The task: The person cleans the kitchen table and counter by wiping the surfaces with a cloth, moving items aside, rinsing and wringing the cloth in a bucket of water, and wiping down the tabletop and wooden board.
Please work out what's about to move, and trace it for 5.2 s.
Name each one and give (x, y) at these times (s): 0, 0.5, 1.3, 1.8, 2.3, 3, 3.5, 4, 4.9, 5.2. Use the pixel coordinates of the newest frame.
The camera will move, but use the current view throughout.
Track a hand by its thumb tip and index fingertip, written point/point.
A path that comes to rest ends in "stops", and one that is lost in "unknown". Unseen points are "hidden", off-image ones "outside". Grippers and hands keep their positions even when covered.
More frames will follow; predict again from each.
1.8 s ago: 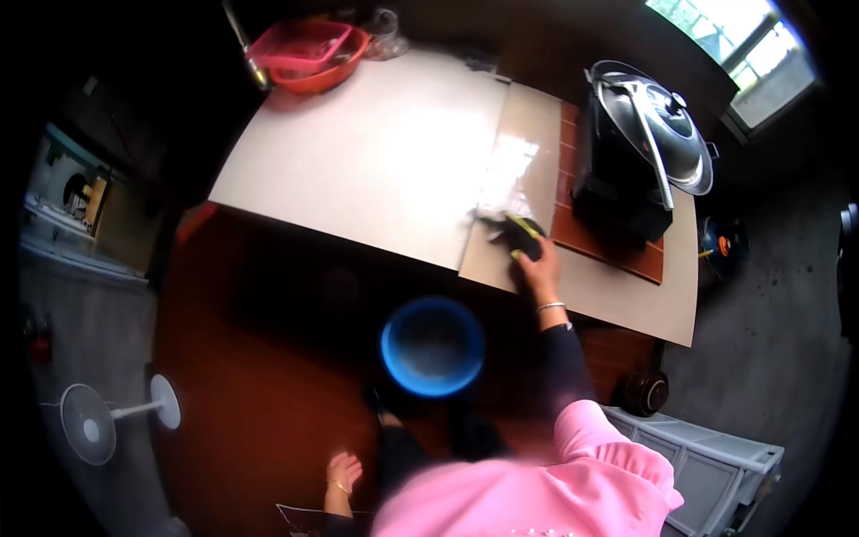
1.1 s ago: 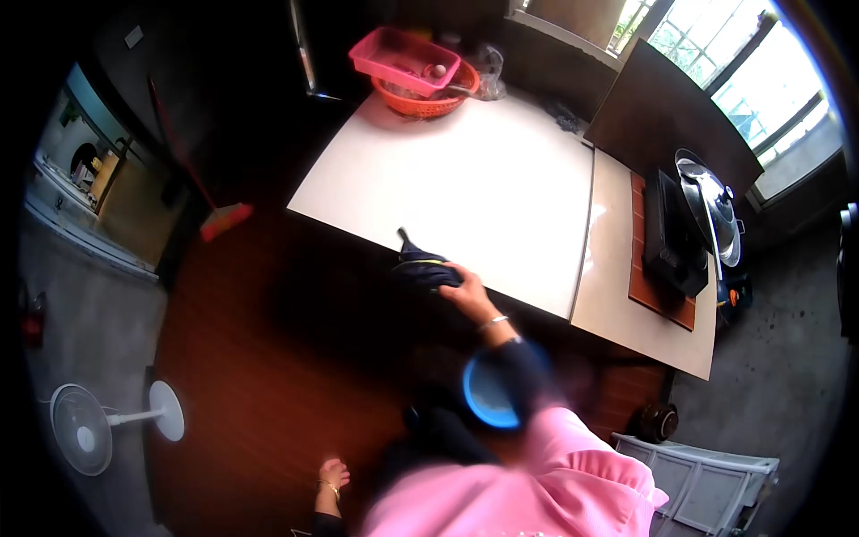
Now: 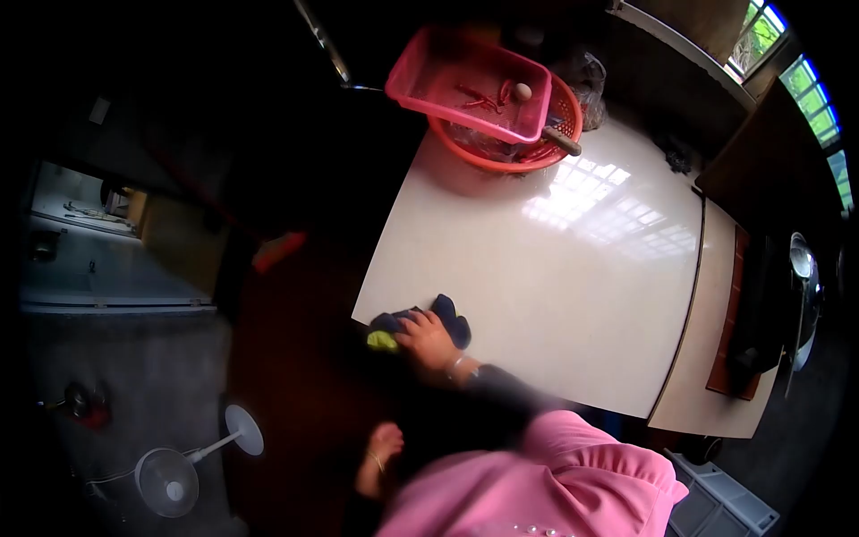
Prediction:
dark blue and yellow-green cloth: (419, 326) (450, 185) (582, 206) (622, 180) (614, 195) (614, 195) (619, 185) (634, 147) (661, 169) (668, 176)
steel wool scourer: (675, 154) (675, 154) (675, 154) (675, 154) (655, 144) (694, 39) (699, 47) stops
left hand: (397, 432)/(395, 426) (358, 383)/(358, 377) (521, 257)/(494, 213) (523, 265)/(486, 218) unknown
right hand: (408, 342)/(396, 335) (426, 190)/(437, 166) (579, 207)/(583, 185) (612, 184)/(623, 170) (659, 156)/(666, 143) (714, 49)/(721, 38) (622, 190)/(618, 174) (619, 127)/(615, 115) (609, 234)/(603, 207) (669, 140)/(688, 144)

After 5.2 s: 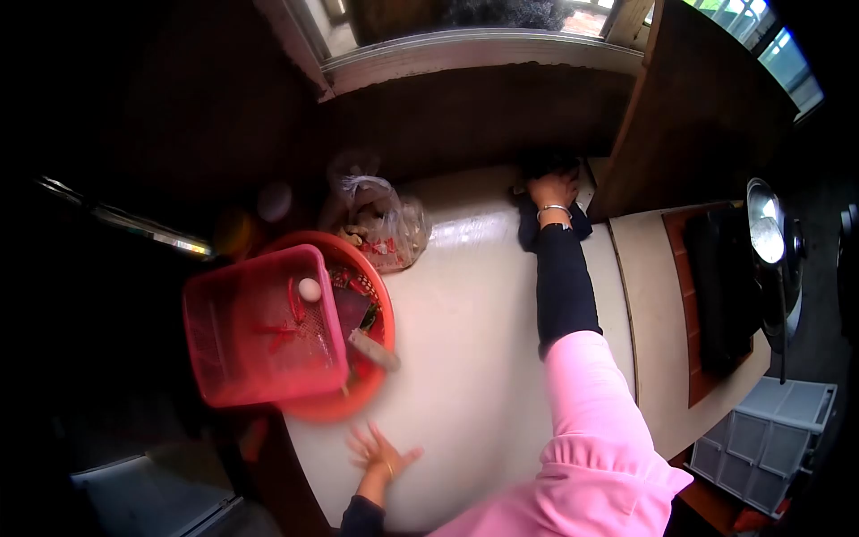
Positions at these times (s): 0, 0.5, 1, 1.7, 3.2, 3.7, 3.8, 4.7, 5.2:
dark blue and yellow-green cloth: (550, 208) (555, 225) (528, 236) (572, 289) (395, 464) (609, 446) (598, 465) (653, 333) (591, 344)
right hand: (528, 178)/(556, 161) (539, 196)/(551, 191) (499, 240)/(502, 213) (568, 287)/(581, 259) (380, 511)/(369, 492) (600, 462)/(619, 454) (581, 482)/(600, 475) (662, 325)/(681, 309) (601, 366)/(605, 336)

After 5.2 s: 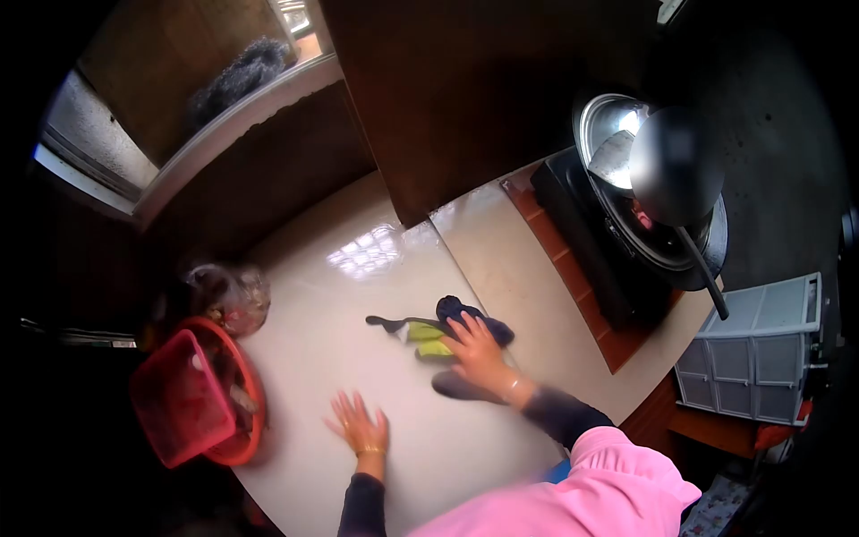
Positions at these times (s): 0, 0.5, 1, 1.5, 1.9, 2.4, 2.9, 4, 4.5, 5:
dark blue and yellow-green cloth: (454, 344) (392, 260) (392, 272) (348, 263) (337, 257) (367, 321) (373, 413) (425, 383) (320, 271) (392, 298)
round orange colander with knife and vegetables: (217, 393) (217, 393) (217, 393) (217, 393) (217, 393) (217, 393) (217, 393) (220, 393) (271, 429) (307, 401)
pink rectangular basket with egg and chilies: (183, 399) (183, 399) (183, 399) (183, 399) (183, 399) (183, 399) (183, 399) (186, 399) (229, 442) (255, 405)
left hand: (377, 412)/(353, 394) (378, 416)/(354, 394) (377, 415)/(353, 394) (379, 417)/(355, 398) (379, 414)/(355, 395) (378, 416)/(351, 397) (325, 431)/(308, 422) (248, 447)/(242, 435) (299, 495)/(287, 479) (316, 474)/(304, 456)
right hand: (454, 367)/(442, 338) (373, 246)/(389, 216) (373, 269)/(386, 234) (326, 268)/(325, 232) (317, 259)/(311, 232) (359, 331)/(338, 308) (382, 441)/(356, 428) (419, 397)/(406, 370) (289, 271)/(290, 248) (382, 312)/(363, 296)

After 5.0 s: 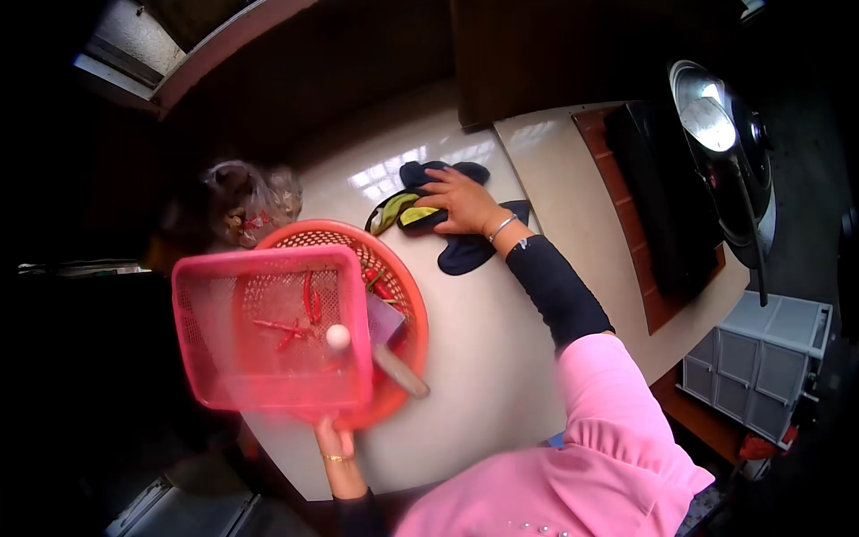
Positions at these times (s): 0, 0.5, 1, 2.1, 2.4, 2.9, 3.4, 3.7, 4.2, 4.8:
dark blue and yellow-green cloth: (447, 215) (511, 411) (456, 399) (365, 448) (322, 334) (292, 331) stops
round orange colander with knife and vegetables: (336, 325) (390, 258) (414, 241) stops
pink rectangular basket with egg and chilies: (274, 329) (327, 233) (346, 193) stops
clear plastic bag of food: (252, 201) (252, 201) (252, 201) (252, 201) (252, 201) (239, 203) (248, 198) (245, 207) (228, 210) (229, 214)
left hand: (335, 412)/(322, 390) (365, 344)/(358, 323) (361, 362)/(343, 335) (297, 438)/(278, 432) stops
right hand: (437, 228)/(418, 207) (501, 442)/(498, 417) (457, 416)/(446, 394) (374, 472)/(351, 464) (308, 347)/(296, 321) (230, 240)/(227, 212) (242, 182)/(251, 161) (243, 198)/(242, 190) (219, 211)/(204, 191) (211, 187)/(224, 179)

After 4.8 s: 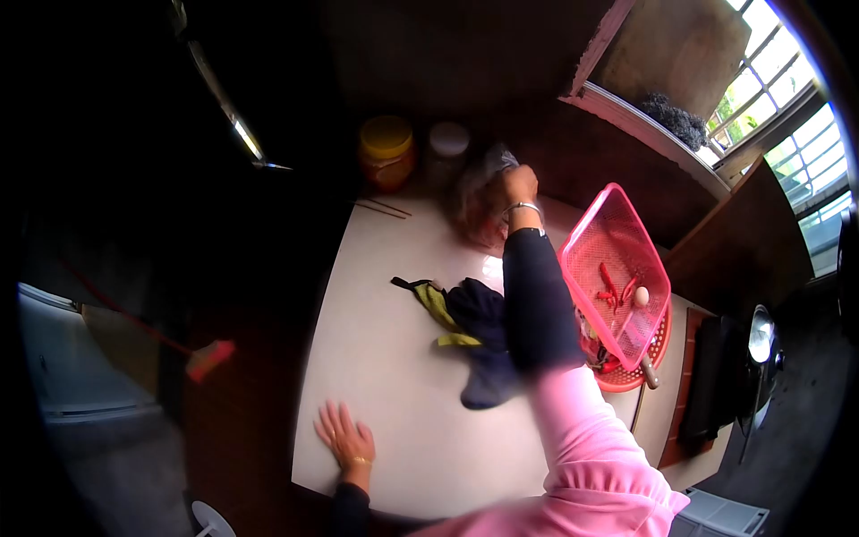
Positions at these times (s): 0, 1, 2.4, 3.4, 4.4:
dark blue and yellow-green cloth: (474, 330) (474, 330) (469, 346) (495, 245) (399, 385)
clear plastic bag of food: (489, 197) (570, 206) stops
pair of wooden chopsticks: (383, 208) (383, 208) (383, 208) (360, 271) (334, 264)
left hand: (359, 425)/(340, 406) (359, 424)/(341, 405) (349, 358)/(337, 334) (335, 288)/(336, 271) (328, 293)/(330, 280)
right hand: (506, 168)/(512, 173) (532, 148)/(545, 120) (448, 353)/(456, 334) (477, 220)/(499, 207) (368, 410)/(363, 383)

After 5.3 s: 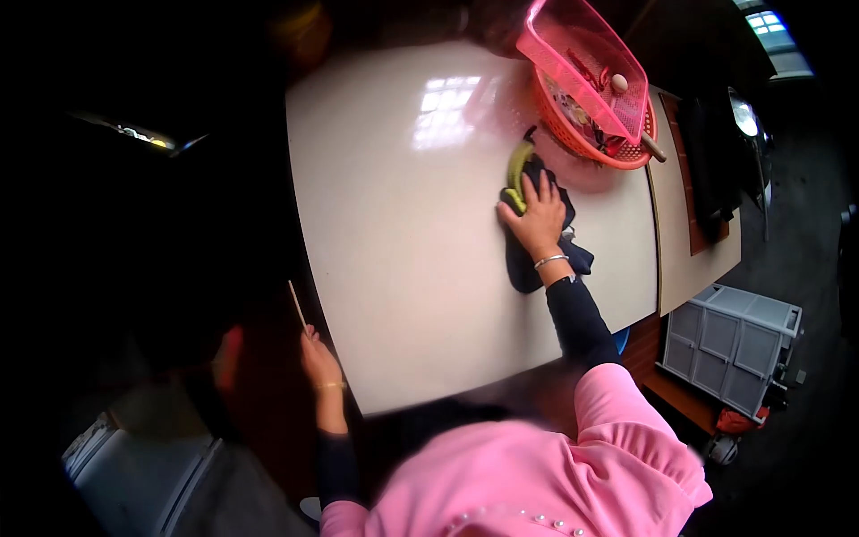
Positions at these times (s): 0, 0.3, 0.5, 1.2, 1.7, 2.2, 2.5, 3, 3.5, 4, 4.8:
dark blue and yellow-green cloth: (538, 222) (438, 364) (515, 348) (565, 259) (341, 351) (555, 305) (456, 161) (331, 311) (505, 237) (611, 290) (448, 340)
pair of wooden chopsticks: (298, 307) (297, 332) (307, 351) (266, 418) (203, 392) (193, 300) (213, 229) (262, 132) (446, 110) (535, 116) (502, 55)
left hand: (313, 339)/(307, 325) (309, 358)/(301, 342) (319, 372)/(310, 355) (286, 427)/(282, 416) (220, 400)/(226, 394) (206, 321)/(211, 315) (219, 266)/(226, 259) (259, 170)/(271, 160) (390, 135)/(407, 118) (488, 110)/(504, 105) (318, 74)/(340, 61)
right hand: (503, 205)/(525, 176) (424, 395)/(409, 370) (495, 367)/(499, 343) (533, 253)/(563, 235) (323, 365)/(302, 341) (548, 296)/(568, 301) (433, 144)/(457, 126) (291, 310)/(295, 281) (513, 216)/(535, 211) (637, 294)/(646, 307) (454, 339)/(476, 356)

